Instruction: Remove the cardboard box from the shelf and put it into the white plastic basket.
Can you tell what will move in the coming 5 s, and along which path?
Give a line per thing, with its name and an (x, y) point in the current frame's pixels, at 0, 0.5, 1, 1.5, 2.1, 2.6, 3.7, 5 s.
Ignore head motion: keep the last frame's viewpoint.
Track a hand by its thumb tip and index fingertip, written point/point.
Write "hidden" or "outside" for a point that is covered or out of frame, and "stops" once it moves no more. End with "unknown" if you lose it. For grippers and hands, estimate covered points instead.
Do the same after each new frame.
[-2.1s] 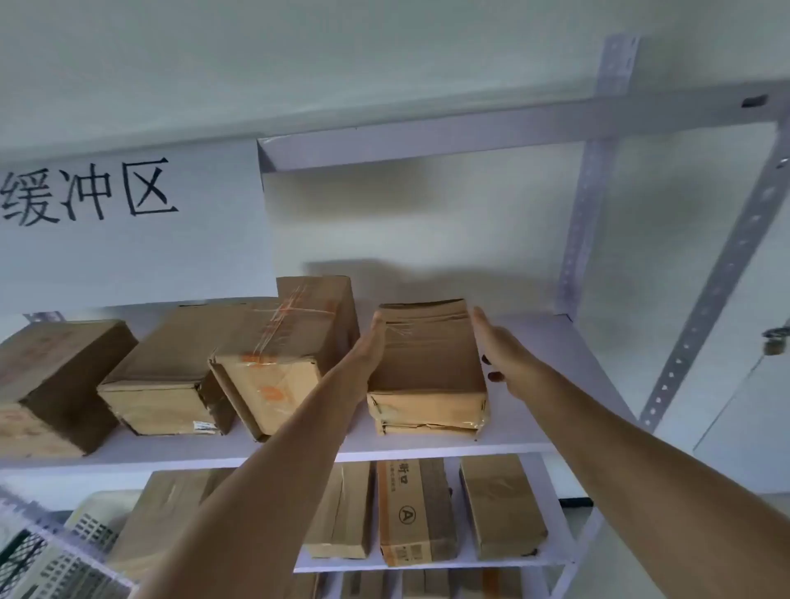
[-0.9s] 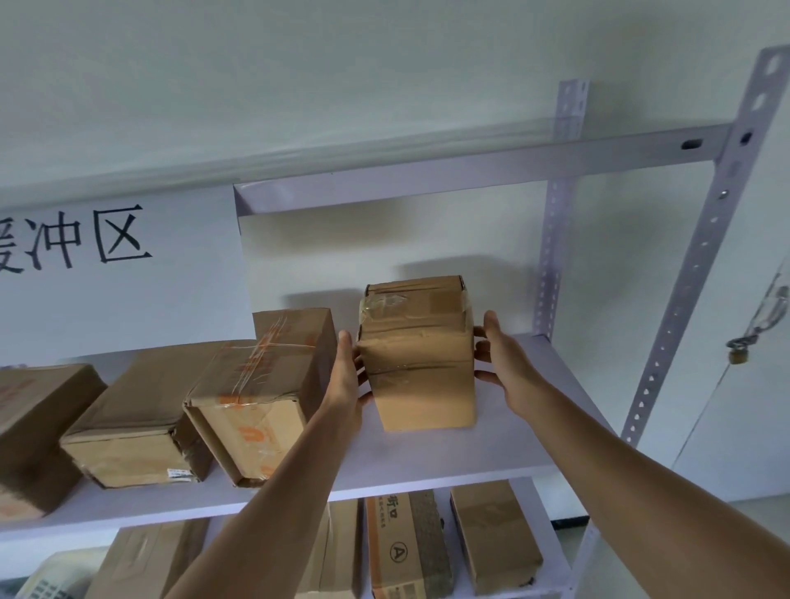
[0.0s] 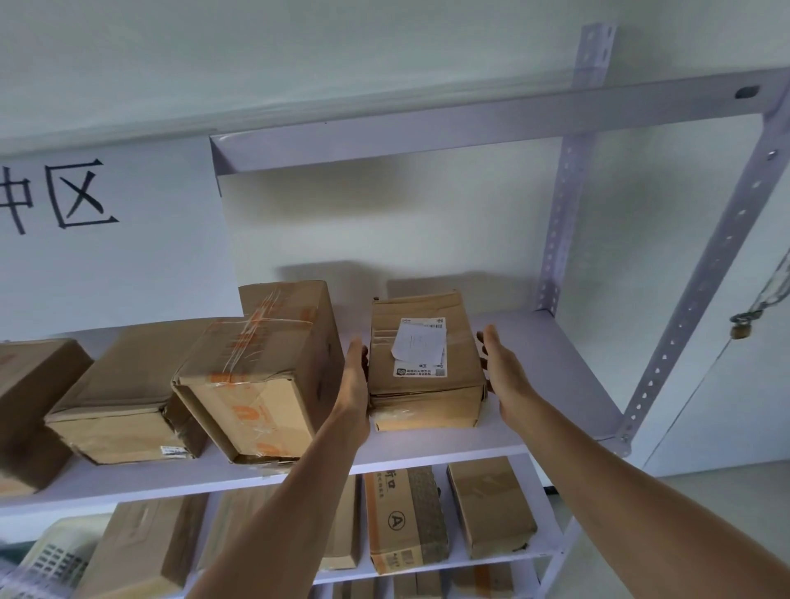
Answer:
small cardboard box with white shipping label: (425, 359) (437, 327) (463, 358) (396, 448) outside outside outside (31, 593)
left hand: (357, 340)/(394, 349) (357, 321)/(395, 306) (357, 355)/(402, 328) (236, 444)/(316, 385) outside outside outside (5, 583)/(20, 588)
right hand: (488, 326)/(463, 343) (497, 321)/(474, 309) (536, 333)/(494, 318) (521, 375)/(449, 364) outside outside outside (53, 589)/(74, 588)

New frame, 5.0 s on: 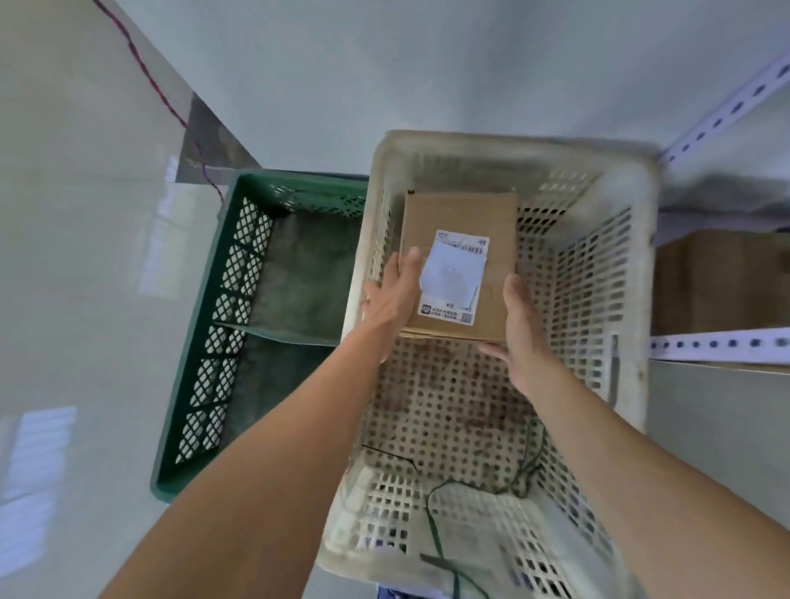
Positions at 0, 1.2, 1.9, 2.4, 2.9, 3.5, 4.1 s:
small cardboard box with white shipping label: (457, 266) (433, 264) stops
left hand: (420, 239)/(397, 250) (423, 282)/(405, 276) unknown
right hand: (512, 269)/(505, 268) (470, 270)/(473, 266) unknown

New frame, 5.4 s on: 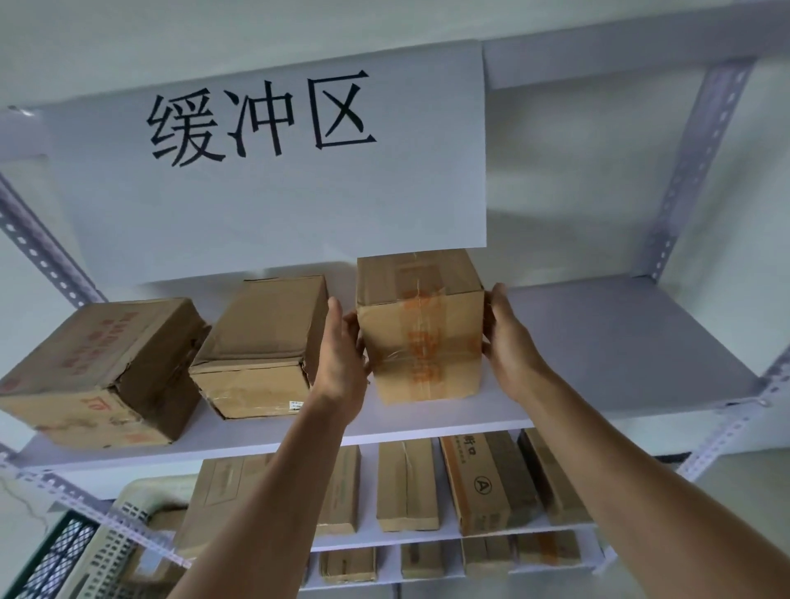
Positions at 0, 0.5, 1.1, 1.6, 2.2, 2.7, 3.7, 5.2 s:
cardboard box with orange-printed tape: (421, 325) (418, 311) (422, 336) (424, 322) (430, 351) (333, 533) outside (174, 541)
left hand: (334, 302)/(380, 312) (320, 290)/(369, 302) (338, 314)/(383, 318) (338, 322)/(381, 316) (323, 373)/(385, 362) outside/(249, 570) outside (129, 554)/(151, 564)
right hand: (498, 286)/(454, 296) (497, 272)/(454, 286) (481, 302)/(440, 318) (489, 309)/(455, 310) (507, 367)/(451, 364) outside outside (184, 552)/(167, 557)

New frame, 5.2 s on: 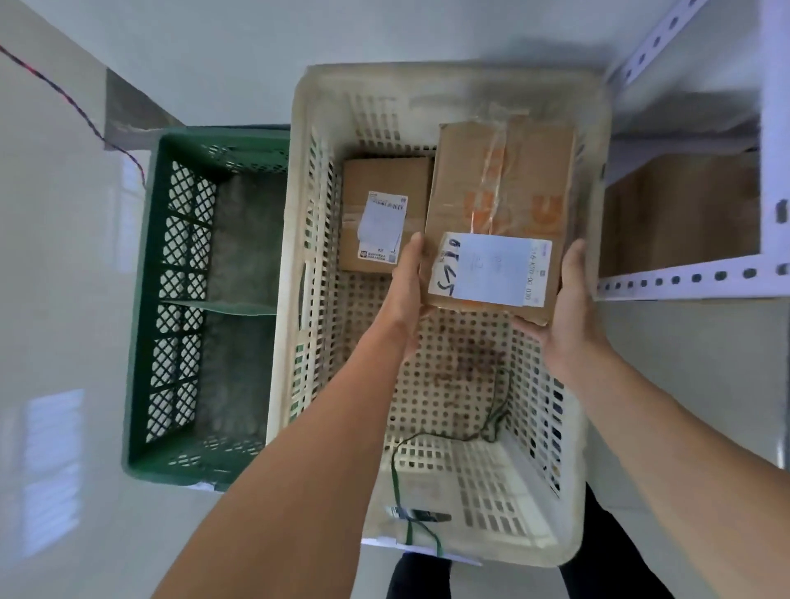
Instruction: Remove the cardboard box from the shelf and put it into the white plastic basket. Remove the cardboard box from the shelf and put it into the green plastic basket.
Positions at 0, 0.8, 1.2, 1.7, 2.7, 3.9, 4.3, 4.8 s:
cardboard box with orange-printed tape: (500, 220) (480, 207) (479, 199) stops
left hand: (419, 241)/(457, 259) (443, 237)/(451, 239) (431, 230)/(447, 244) (484, 41)/(426, 47) unknown
right hand: (577, 248)/(523, 253) (513, 249)/(512, 233) (515, 235)/(518, 220) (557, 94)/(569, 45) unknown

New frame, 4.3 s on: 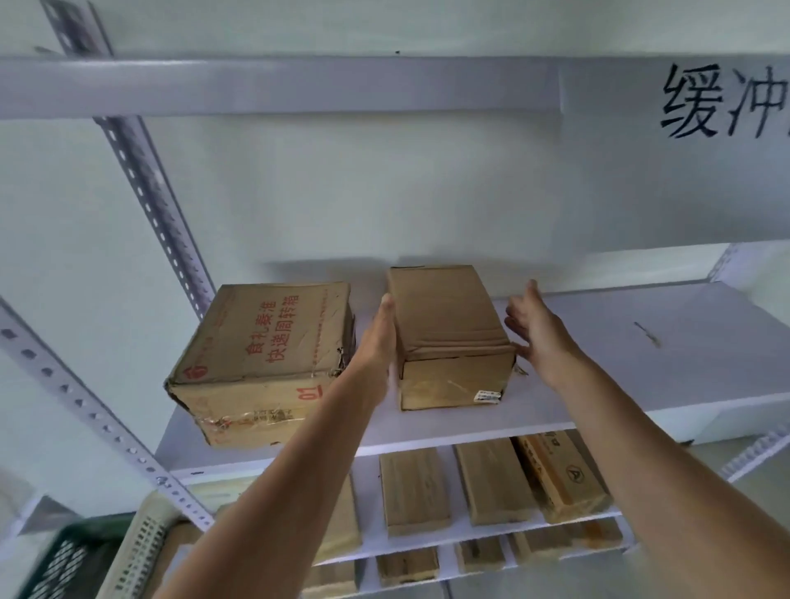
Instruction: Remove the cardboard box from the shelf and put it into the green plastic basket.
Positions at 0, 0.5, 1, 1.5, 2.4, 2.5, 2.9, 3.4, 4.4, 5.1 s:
cardboard box with crossed white labels: (449, 336) (438, 299) (441, 325) (451, 310) (457, 354) (457, 342) (462, 333) (460, 356) outside outside
left hand: (393, 293)/(398, 314) (379, 287)/(409, 293) (381, 314)/(404, 318) (389, 314)/(414, 319) (406, 334)/(435, 334) (403, 338)/(429, 331) (399, 340)/(418, 322) (371, 384)/(405, 356) outside outside
right hand: (525, 283)/(504, 302) (522, 266)/(481, 285) (522, 291)/(494, 314) (510, 303)/(493, 314) (512, 327)/(493, 312) (519, 325)/(499, 308) (531, 326)/(512, 306) (552, 353)/(520, 326) outside outside

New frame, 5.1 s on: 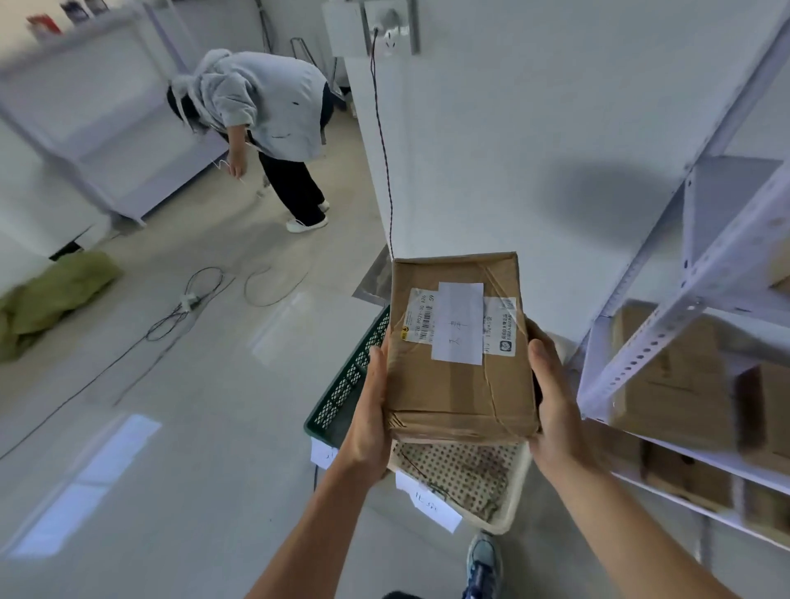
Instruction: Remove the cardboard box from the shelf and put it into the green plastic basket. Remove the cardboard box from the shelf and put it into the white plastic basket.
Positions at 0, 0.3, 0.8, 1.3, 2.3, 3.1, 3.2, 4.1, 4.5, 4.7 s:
cardboard box with crossed white labels: (459, 347) (427, 337) (370, 314) (371, 332) (393, 336) (396, 330) stops
left hand: (392, 344)/(410, 333) (363, 316)/(383, 319) (332, 297)/(353, 303) (346, 312)/(361, 326) (381, 338)/(379, 340) (375, 329)/(380, 338) (372, 316)/(380, 323) (437, 236)/(471, 250) (712, 323)/(713, 323) outside
right hand: (530, 339)/(514, 314) (474, 327)/(468, 314) (392, 310)/(402, 316) (391, 343)/(391, 347) (395, 353)/(408, 346) (399, 338)/(409, 335) (401, 329)/(411, 326) (537, 277)/(549, 263) outside outside

